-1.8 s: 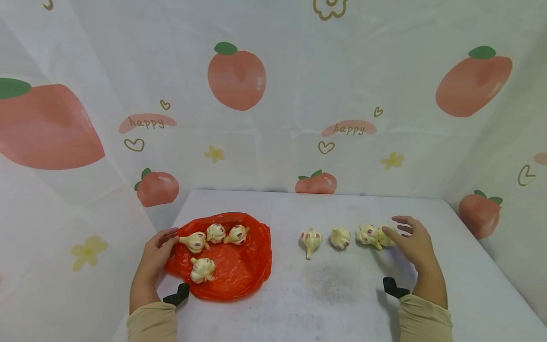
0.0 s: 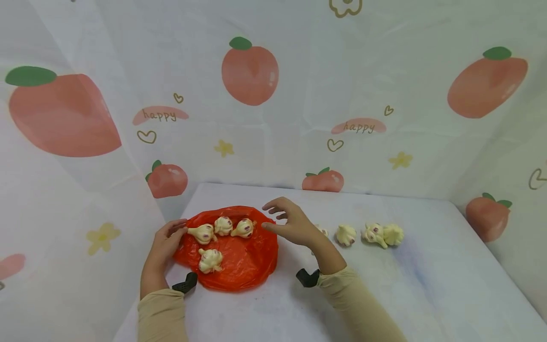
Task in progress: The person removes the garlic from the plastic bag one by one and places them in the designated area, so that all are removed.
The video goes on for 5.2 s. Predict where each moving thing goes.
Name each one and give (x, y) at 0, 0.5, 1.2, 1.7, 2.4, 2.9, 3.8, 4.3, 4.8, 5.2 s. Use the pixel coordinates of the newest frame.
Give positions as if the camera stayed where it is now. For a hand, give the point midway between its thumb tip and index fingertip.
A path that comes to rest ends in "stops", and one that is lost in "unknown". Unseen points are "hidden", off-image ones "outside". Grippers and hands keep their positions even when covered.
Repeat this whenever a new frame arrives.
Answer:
white garlic bulb: (244, 228) (244, 228) (243, 228) (241, 231) (241, 233) (241, 235) (237, 236) (244, 232) (260, 239) (275, 245)
right hand: (260, 219) (239, 228) (234, 231) (236, 235) (235, 236) (235, 237) (231, 238) (237, 235) (254, 241) (269, 247)

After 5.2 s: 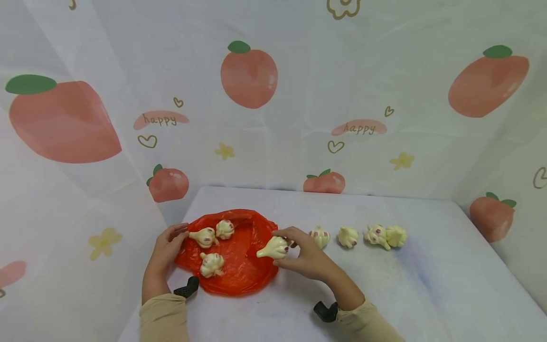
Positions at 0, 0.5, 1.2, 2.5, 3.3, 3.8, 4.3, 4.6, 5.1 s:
white garlic bulb: (276, 248) (297, 256) (334, 256) (386, 255) (404, 260) (403, 261) (394, 257) stops
right hand: (270, 250) (291, 259) (330, 258) (383, 257) (402, 260) (402, 260) (401, 256) (400, 251) (382, 238)

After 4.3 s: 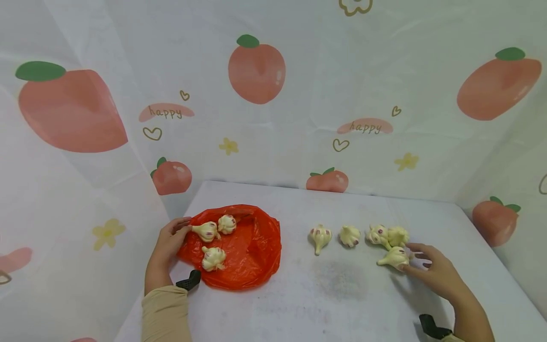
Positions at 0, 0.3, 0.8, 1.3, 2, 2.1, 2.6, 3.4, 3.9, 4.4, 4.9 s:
right hand: (402, 257) (402, 252) (384, 238) (342, 224) (289, 230) (284, 231) (261, 241) (228, 253) (219, 254) (212, 257) (209, 259)

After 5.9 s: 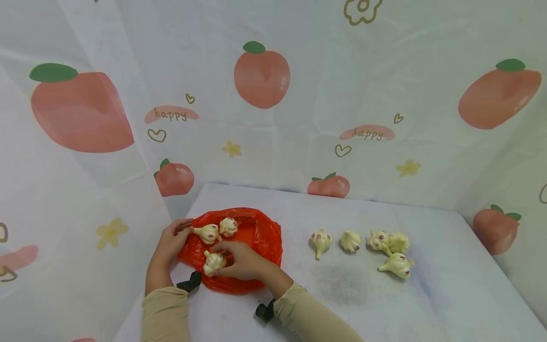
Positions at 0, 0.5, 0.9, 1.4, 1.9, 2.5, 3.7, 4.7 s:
white garlic bulb: (215, 263) (215, 265) (217, 263) (224, 257) (240, 249) (264, 240) (313, 245) (348, 262)
right hand: (207, 266) (208, 268) (211, 266) (218, 258) (235, 249) (261, 240) (312, 245) (350, 261)

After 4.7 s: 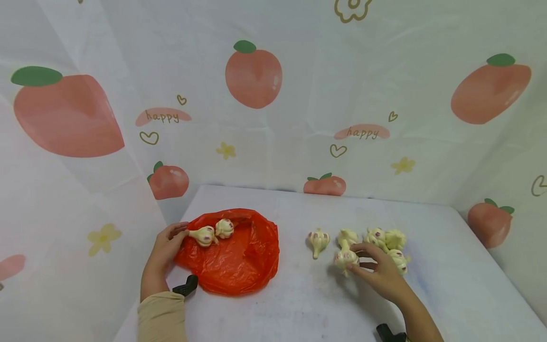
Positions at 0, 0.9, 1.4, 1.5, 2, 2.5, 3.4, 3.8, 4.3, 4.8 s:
white garlic bulb: (345, 259) (356, 261) stops
right hand: (347, 258) (356, 259) (357, 258) (357, 258) (357, 259) (358, 252) (320, 242) (291, 241) (273, 238) (252, 241)

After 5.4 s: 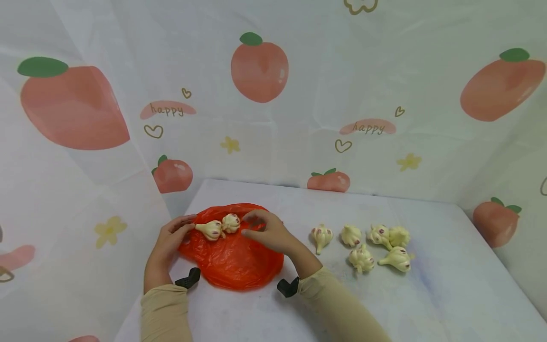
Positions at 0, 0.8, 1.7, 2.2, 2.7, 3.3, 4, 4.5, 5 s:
white garlic bulb: (231, 223) (231, 223) (229, 232) (231, 235) (240, 233) (264, 240) (291, 252) (309, 259) (320, 263)
right hand: (239, 228) (226, 224) (226, 232) (227, 236) (238, 233) (264, 241) (291, 255) (310, 263) (318, 266)

